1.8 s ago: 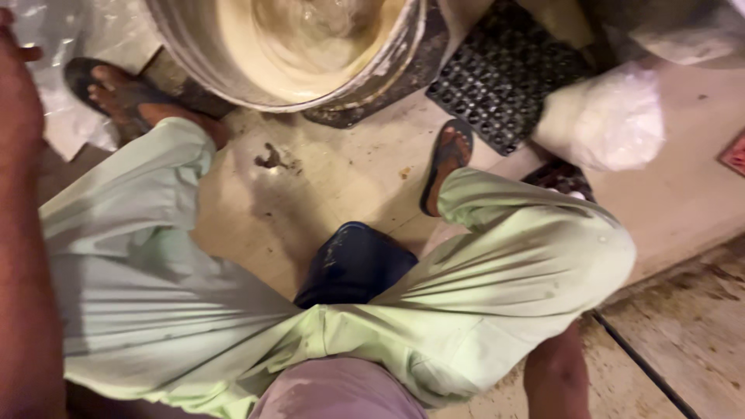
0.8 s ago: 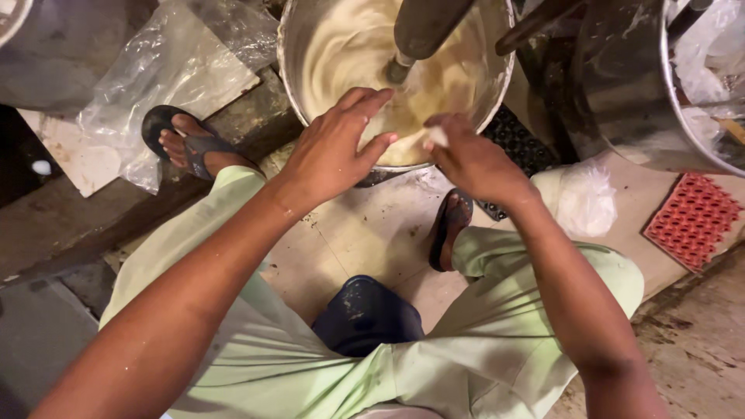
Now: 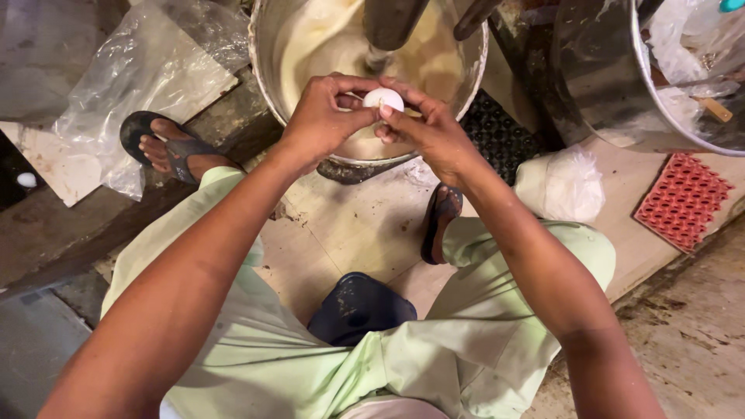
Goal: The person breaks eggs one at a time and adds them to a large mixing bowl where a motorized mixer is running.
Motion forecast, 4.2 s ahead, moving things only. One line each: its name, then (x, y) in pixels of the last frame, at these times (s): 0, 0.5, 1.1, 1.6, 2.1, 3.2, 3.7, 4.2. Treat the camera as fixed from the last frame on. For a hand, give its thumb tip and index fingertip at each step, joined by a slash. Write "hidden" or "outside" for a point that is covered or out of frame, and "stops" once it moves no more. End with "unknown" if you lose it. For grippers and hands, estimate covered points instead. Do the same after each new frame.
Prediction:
white egg: (383, 102) (386, 98) (338, 74) (345, 78) (335, 61) hidden hidden hidden
left hand: (383, 113)/(385, 88) (369, 103)/(374, 83) (338, 89)/(345, 56) (335, 96)/(350, 59) (341, 87)/(341, 41) outside (329, 104)/(325, 78) (310, 130)/(308, 104)
right hand: (389, 105)/(380, 86) (409, 96)/(391, 80) (413, 91)/(413, 60) (395, 117)/(397, 78) (396, 112)/(412, 63) (475, 87)/(488, 47) (665, 221)/(654, 221) (520, 286)/(518, 289)

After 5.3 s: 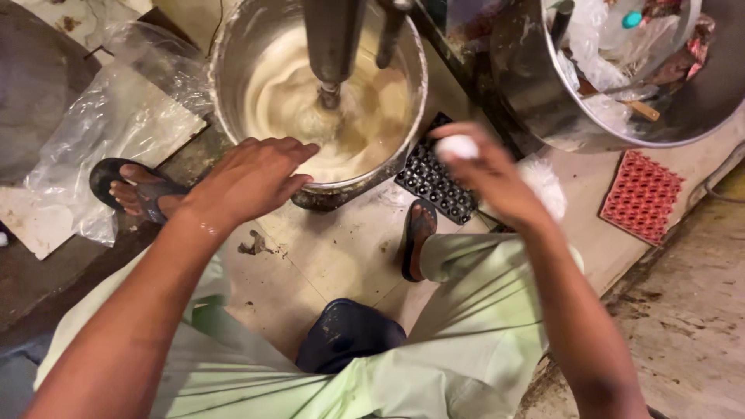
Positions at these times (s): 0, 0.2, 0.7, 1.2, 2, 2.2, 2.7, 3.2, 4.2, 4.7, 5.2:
white egg: (456, 148) (373, 152) (350, 147) (328, 132) (331, 134) (328, 131) (330, 120) (314, 116) hidden hidden hidden
white egg: hidden hidden hidden hidden hidden hidden hidden hidden hidden (497, 289) (523, 274)
left hand: (307, 180)/(314, 147) (302, 182)/(310, 146) (333, 157)/(332, 112) (326, 140)/(330, 115) (321, 136)/(327, 123) (313, 139)/(323, 114) (319, 135)/(324, 106) (317, 129)/(315, 97) (272, 184)/(278, 132) unknown
right hand: (447, 163)/(441, 140) (360, 161)/(361, 138) (362, 119)/(348, 132) (335, 149)/(330, 113) (346, 135)/(330, 121) (346, 134)/(330, 110) (347, 134)/(330, 100) (336, 148)/(331, 89) (632, 230)/(622, 223) (493, 278)/(493, 278) (536, 257)/(529, 253)

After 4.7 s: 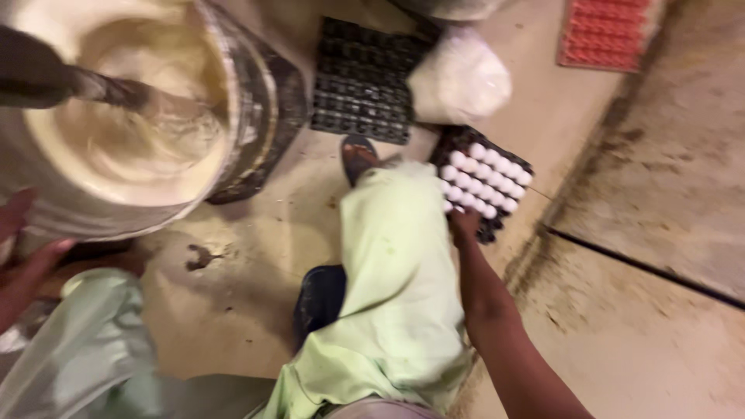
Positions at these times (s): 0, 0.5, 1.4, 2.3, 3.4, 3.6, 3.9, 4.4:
white egg: (459, 211) (471, 193) (166, 179) (61, 187) (35, 181) (52, 185) (38, 186) hidden
right hand: (450, 201)/(452, 199) (479, 170)/(472, 168) (160, 189)/(154, 156) (45, 168)/(53, 182) (27, 183)/(17, 150) (46, 183)/(36, 128) (65, 169)/(72, 113) (105, 97)/(110, 66)

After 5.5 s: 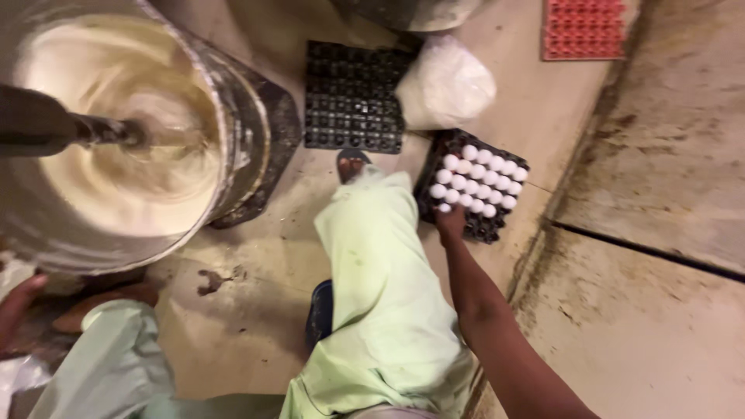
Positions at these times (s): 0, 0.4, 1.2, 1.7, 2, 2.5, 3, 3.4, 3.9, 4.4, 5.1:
white egg: (445, 208) (445, 207) (161, 204) (69, 219) (52, 216) (51, 204) (11, 211) (1, 211) (20, 200) outside hidden
right hand: (433, 204)/(449, 201) (436, 191)/(440, 191) (158, 218)/(149, 186) (45, 178)/(69, 215) (32, 209)/(54, 205) (60, 217)/(44, 189) (42, 228)/outside (28, 232)/outside (30, 227)/outside (44, 238)/outside (468, 44)/(467, 25)

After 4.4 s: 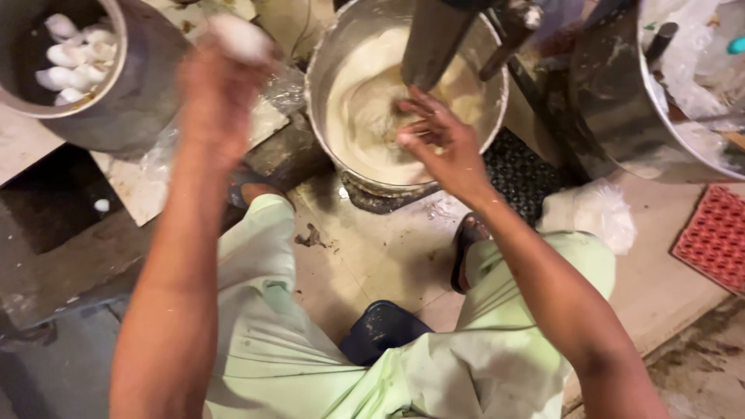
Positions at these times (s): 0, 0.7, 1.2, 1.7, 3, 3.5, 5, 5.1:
white egg: hidden hidden (593, 348) (571, 337) (452, 153) (436, 163) (407, 128) (405, 128)
left hand: (220, 49)/(225, 38) (363, 180)/(370, 140) (300, 178)/(299, 145) (321, 165)/(316, 143) (371, 185)/(385, 148) (379, 175)/(390, 138) (398, 135)/(398, 114) (393, 129)/(397, 112)
right hand: (403, 141)/(415, 87) (738, 206)/(734, 195) (573, 325)/(587, 335) (565, 319)/(576, 333) (448, 164)/(444, 141) (431, 165)/(431, 146) (411, 138)/(408, 113) (417, 135)/(411, 111)

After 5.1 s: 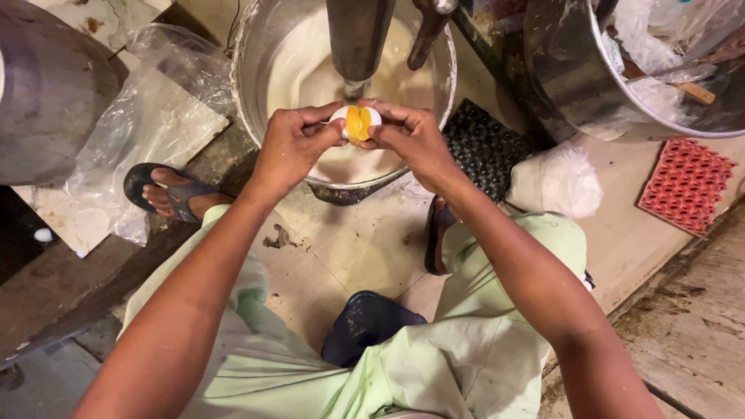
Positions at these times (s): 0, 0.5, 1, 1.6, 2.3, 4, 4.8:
white egg: (356, 122) (347, 112) (322, 98) (325, 93) (352, 110) hidden hidden
white egg: hidden hidden hidden hidden hidden (564, 272) (547, 242)
left hand: (345, 124)/(348, 104) (331, 109)/(347, 104) (319, 103)/(319, 79) (321, 115)/(324, 78) (335, 115)/(343, 90) (270, 174)/(272, 142) (335, 163)/(339, 129)
right hand: (370, 127)/(362, 102) (390, 114)/(378, 88) (404, 106)/(396, 79) (394, 114)/(404, 76) (366, 128)/(364, 89) (566, 264)/(565, 273) (559, 231)/(549, 231)

